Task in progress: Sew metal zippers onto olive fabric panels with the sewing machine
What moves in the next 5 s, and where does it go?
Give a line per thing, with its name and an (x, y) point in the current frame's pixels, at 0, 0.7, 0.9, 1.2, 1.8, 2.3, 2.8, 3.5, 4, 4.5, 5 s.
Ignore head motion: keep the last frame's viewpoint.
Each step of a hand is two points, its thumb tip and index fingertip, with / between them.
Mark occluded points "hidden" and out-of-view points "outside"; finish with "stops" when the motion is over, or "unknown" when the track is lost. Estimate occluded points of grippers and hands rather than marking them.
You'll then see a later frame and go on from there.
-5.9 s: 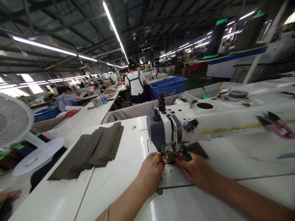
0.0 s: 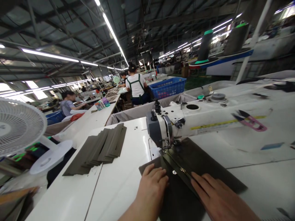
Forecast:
olive fabric panel with metal zipper: (187, 172) (183, 192) (183, 192) (189, 186) (194, 187) (196, 185) (196, 186) (190, 188) (191, 191) (191, 187) (188, 165)
left hand: (167, 179)/(172, 176) (170, 172)/(177, 169) (173, 170)/(176, 171) (167, 159)/(171, 160) (167, 180)/(172, 177) (169, 173)/(172, 167) (168, 171)/(171, 168) (166, 164)/(171, 161) (170, 165)/(173, 163) (168, 165)/(170, 162) (171, 173)/(174, 169)
right hand: (207, 193)/(188, 180) (188, 180)/(188, 187) (190, 172)/(192, 184) (148, 215)/(150, 205) (202, 172)/(190, 160) (192, 143)/(186, 144) (192, 144)/(191, 148) (176, 163)/(168, 155) (177, 163)/(169, 156) (174, 168)/(173, 165) (179, 176)/(169, 164)

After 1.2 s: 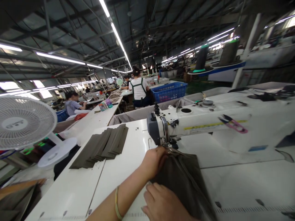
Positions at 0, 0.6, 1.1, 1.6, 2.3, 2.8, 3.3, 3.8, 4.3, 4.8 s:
olive fabric panel with metal zipper: (182, 178) (187, 181) (189, 180) (189, 181) (183, 181) (184, 183) (184, 181) (183, 162) (181, 162) (174, 166)
left hand: (164, 156)/(168, 156) (164, 173)/(168, 172) (166, 169)/(169, 164) (165, 167)/(168, 164) (163, 161)/(168, 158) (167, 161)/(170, 160) (165, 161)/(167, 159) (167, 169)/(170, 166) (166, 160)/(169, 157) (163, 157)/(166, 156)
right hand: (146, 201)/(148, 193) (196, 169)/(186, 159) (188, 143)/(183, 144) (188, 144)/(187, 148) (173, 160)/(166, 153) (173, 160)/(167, 154) (171, 164)/(170, 162) (174, 172)/(166, 160) (173, 162)/(165, 154) (169, 153)/(164, 151)

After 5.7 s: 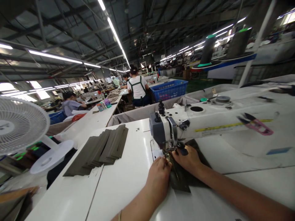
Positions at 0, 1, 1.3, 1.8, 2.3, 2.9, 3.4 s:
olive fabric panel with metal zipper: (182, 175) (188, 155) (186, 153) (189, 157) (182, 161) (188, 156) (189, 152)
left hand: (169, 170)/(174, 166) (166, 172)/(174, 163) (169, 171)/(172, 170) (171, 170)/(174, 170) (169, 168)/(166, 167) (170, 172)/(173, 170) (167, 162)/(170, 162)
right hand: (175, 150)/(176, 155) (186, 180)/(170, 165) (181, 172)/(174, 174) (188, 177)/(174, 172) (175, 160)/(179, 167) (186, 175)/(171, 170) (184, 164)/(168, 158)

